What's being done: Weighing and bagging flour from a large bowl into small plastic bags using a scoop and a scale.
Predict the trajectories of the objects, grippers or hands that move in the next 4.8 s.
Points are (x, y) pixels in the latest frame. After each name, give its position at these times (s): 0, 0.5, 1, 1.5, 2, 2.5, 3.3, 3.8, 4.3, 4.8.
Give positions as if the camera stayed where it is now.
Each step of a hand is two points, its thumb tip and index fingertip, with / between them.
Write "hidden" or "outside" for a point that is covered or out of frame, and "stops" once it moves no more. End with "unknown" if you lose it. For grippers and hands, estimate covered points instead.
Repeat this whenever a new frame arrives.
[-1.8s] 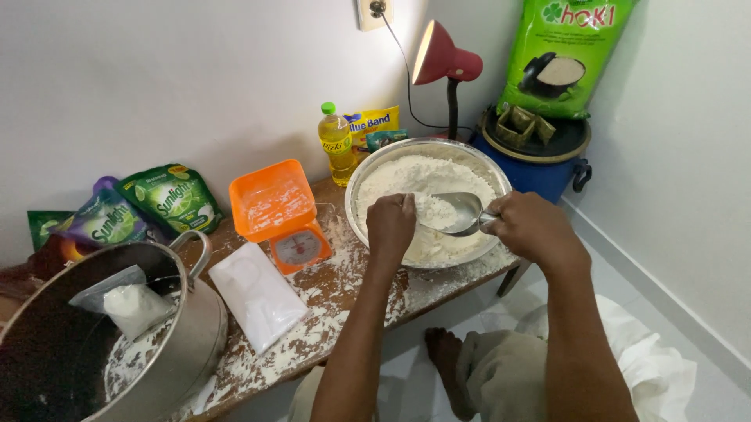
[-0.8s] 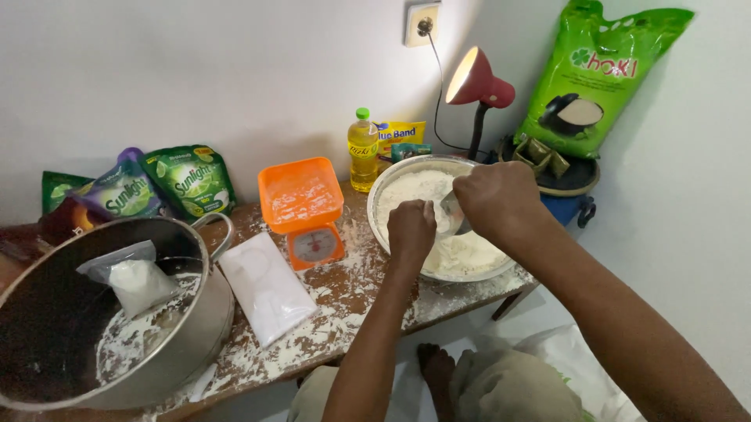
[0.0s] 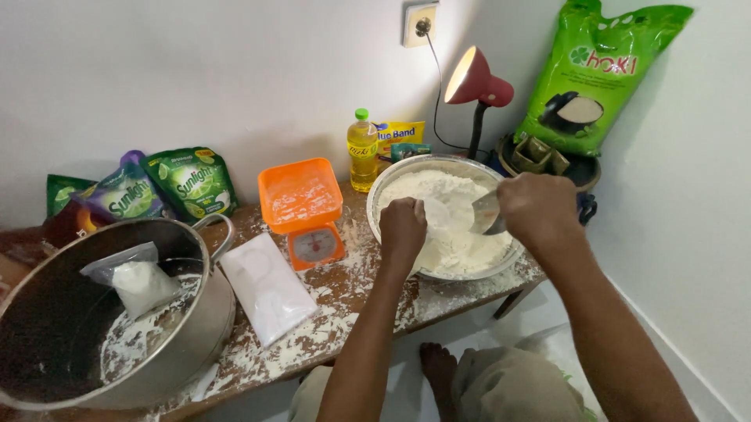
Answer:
metal scoop: (489, 213) (470, 252) (472, 243) stops
small clear plastic bag of flour: (432, 230) (432, 232) (428, 236) (427, 216) (446, 204) (454, 202) (451, 205) (451, 204) (439, 196) (395, 181)
left hand: (417, 203)/(422, 209) (421, 204)/(422, 207) (415, 204)/(417, 205) (422, 194)/(406, 180) (432, 190)/(434, 177) (435, 186)/(438, 172) (432, 190)/(431, 177) (434, 184)/(426, 186) (421, 170)/(420, 174) (377, 151)/(377, 158)
right hand: (512, 197)/(513, 214) (480, 234)/(480, 243) (443, 210)/(446, 223) (443, 191)/(439, 199) (470, 193)/(460, 198) (497, 176)/(459, 192) (471, 181)/(467, 194) (469, 179)/(467, 189) (458, 170)/(457, 183) (414, 147)/(413, 158)

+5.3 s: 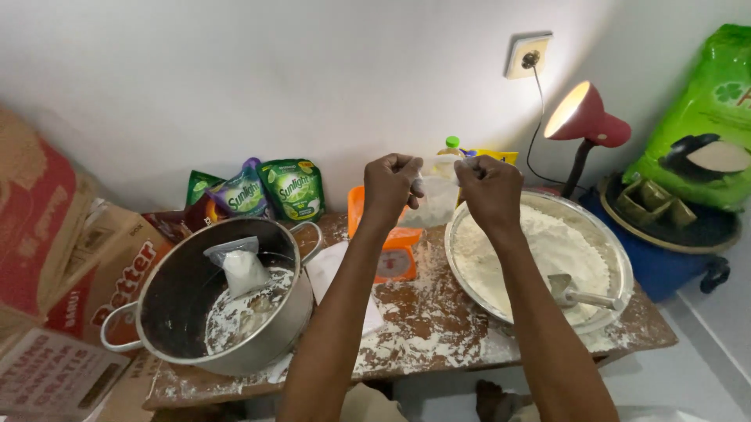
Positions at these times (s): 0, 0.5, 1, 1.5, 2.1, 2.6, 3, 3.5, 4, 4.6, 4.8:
small clear plastic bag of flour: (434, 193) (378, 197) (372, 201) (373, 208) (373, 208) (373, 208) (373, 208) (373, 208) (376, 202) (387, 202) (388, 200)
left hand: (418, 161)/(420, 166) (363, 173)/(365, 176) (361, 173)/(356, 181) (336, 187)/(343, 196) (334, 243)/(348, 252) (335, 247)/(346, 253) (338, 247)/(347, 248) (341, 212)/(347, 215) (357, 183)/(355, 189) (372, 187)/(376, 187) (372, 181)/(378, 180)
right hand: (457, 165)/(461, 179) (399, 172)/(401, 178) (382, 177)/(391, 197) (400, 192)/(402, 217) (428, 226)/(428, 245) (429, 223)/(429, 243) (423, 221)/(425, 238) (408, 207)/(409, 220) (398, 182)/(399, 201) (400, 189)/(397, 194) (403, 186)/(399, 187)

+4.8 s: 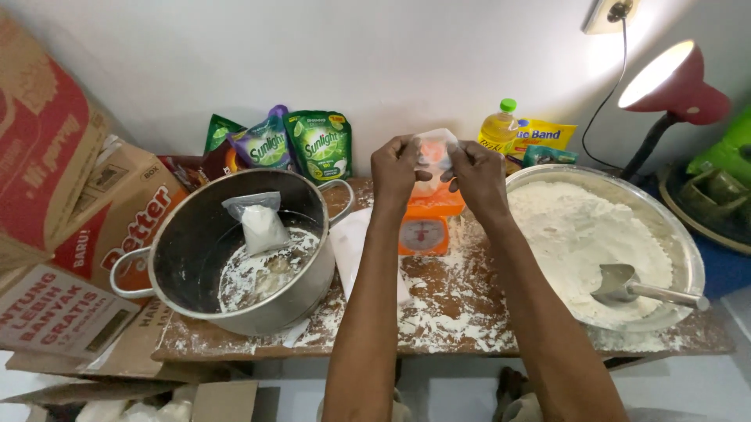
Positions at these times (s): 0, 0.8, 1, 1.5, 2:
small clear plastic bag of flour: (432, 163) (464, 172) (472, 170) (501, 188) (527, 217)
left hand: (415, 140)/(420, 140) (447, 132)/(453, 130) (452, 135)/(457, 131) (482, 151)/(485, 153) (518, 175)/(515, 190)
right hand: (451, 147)/(445, 149) (493, 139)/(484, 142) (502, 142)/(494, 146) (527, 161)/(518, 168) (553, 184)/(546, 204)

